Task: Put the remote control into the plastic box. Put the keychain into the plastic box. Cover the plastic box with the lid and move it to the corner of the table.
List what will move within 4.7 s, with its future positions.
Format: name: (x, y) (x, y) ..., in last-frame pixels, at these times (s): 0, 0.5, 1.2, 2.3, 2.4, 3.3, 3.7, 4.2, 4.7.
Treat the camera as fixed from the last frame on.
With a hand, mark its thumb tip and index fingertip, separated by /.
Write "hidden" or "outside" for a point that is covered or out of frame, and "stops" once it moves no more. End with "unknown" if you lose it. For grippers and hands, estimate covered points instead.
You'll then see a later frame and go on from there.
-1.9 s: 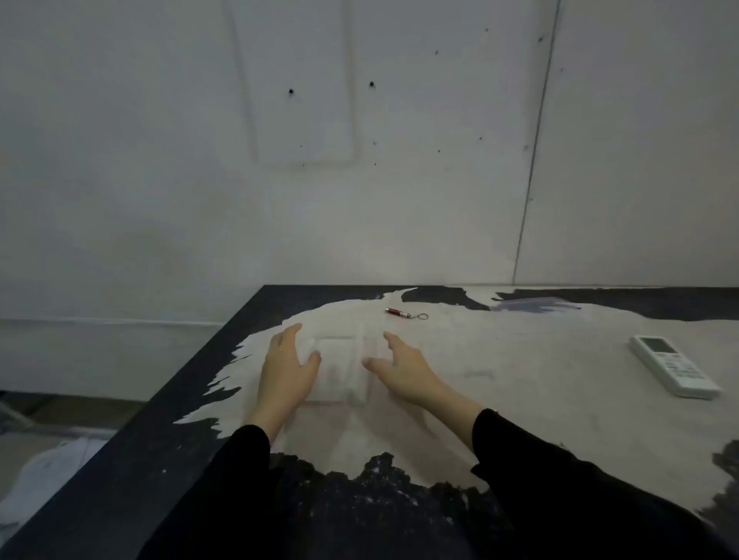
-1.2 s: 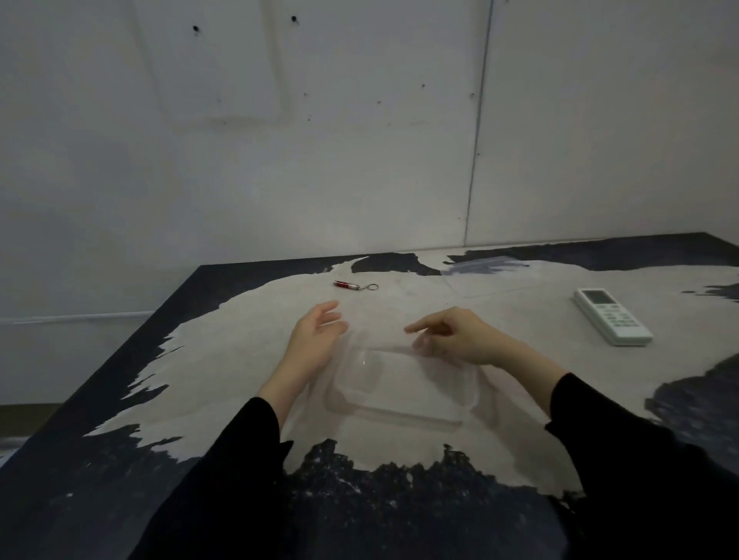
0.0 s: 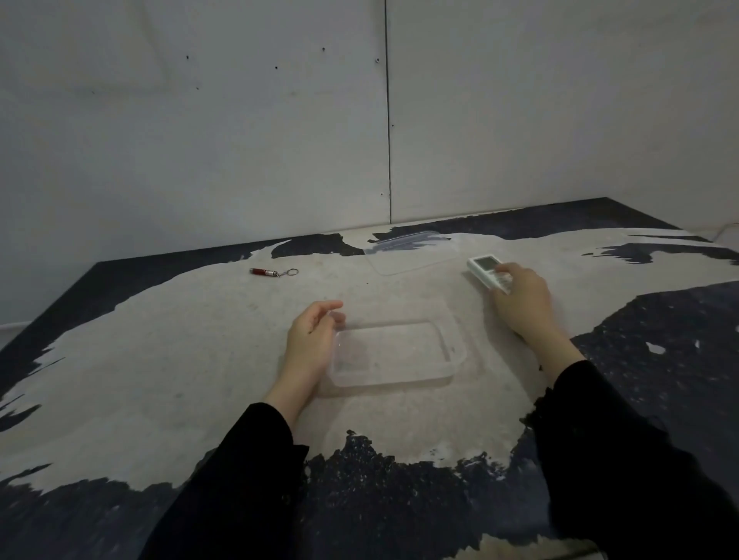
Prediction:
white remote control: (498, 281) (382, 337) stops
red keychain with metal ring: (271, 272) (271, 272) (271, 272) (338, 274) (354, 278) (385, 356) (387, 366) (374, 376) (374, 376)
left hand: (331, 314)/(345, 303) (324, 312)/(344, 305) (289, 295)/(301, 287) (332, 273)/(338, 273) (351, 276)/(357, 274) (376, 357)/(382, 353) (381, 360)/(385, 358) (334, 308)/(346, 301) (337, 312)/(342, 299)
right hand: (496, 289)/(498, 268) (393, 345)/(378, 329) (461, 282)/(444, 276) (419, 278)/(414, 265) (387, 296)/(385, 272) (416, 346)/(411, 345) (416, 353)/(411, 356) (405, 282)/(402, 262) (391, 274)/(384, 251)

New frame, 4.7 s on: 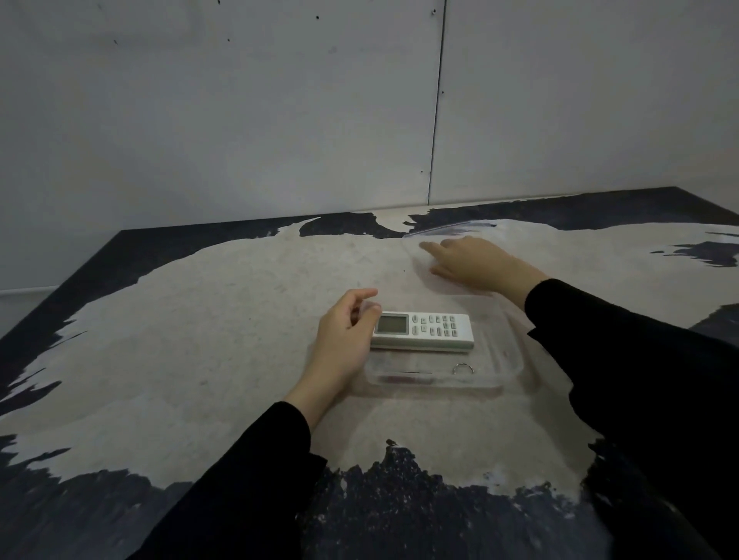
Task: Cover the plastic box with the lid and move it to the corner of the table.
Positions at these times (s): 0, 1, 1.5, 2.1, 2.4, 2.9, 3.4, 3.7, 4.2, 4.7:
clear plastic lid: (456, 246) (445, 313) (437, 324) (436, 327) (436, 330) (431, 331) (434, 332) (435, 334) (426, 333) (428, 330)
left hand: (376, 302)/(381, 289) (378, 299)/(382, 292) (367, 310)/(375, 289) (370, 305)/(373, 288) (369, 304)/(374, 289) (384, 303)/(380, 274) (419, 330)/(409, 297) (422, 336)/(410, 290) (410, 331)/(407, 293) (411, 317)/(417, 287)
right hand: (433, 262)/(425, 236) (499, 301)/(517, 273) (497, 312)/(502, 298) (505, 312)/(504, 301) (498, 318)/(497, 292) (443, 329)/(459, 287) (439, 333)/(458, 289) (441, 333)/(459, 288) (422, 348)/(434, 292) (419, 344)/(424, 288)

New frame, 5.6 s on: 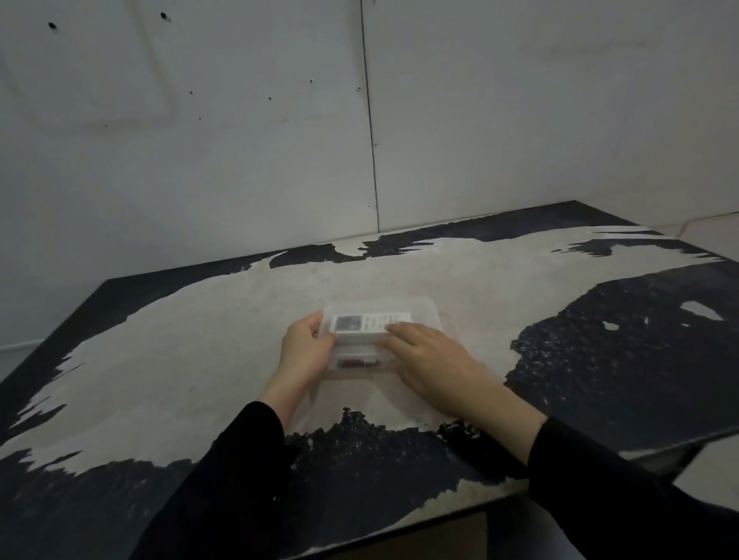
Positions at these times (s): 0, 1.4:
clear plastic box: (381, 338) (565, 204)
white remote control: (373, 326) (557, 206)
clear plastic lid: (381, 318) (568, 199)
left hand: (333, 332)/(320, 309) (531, 212)/(535, 214)
right hand: (390, 363)/(376, 341) (555, 209)/(564, 210)

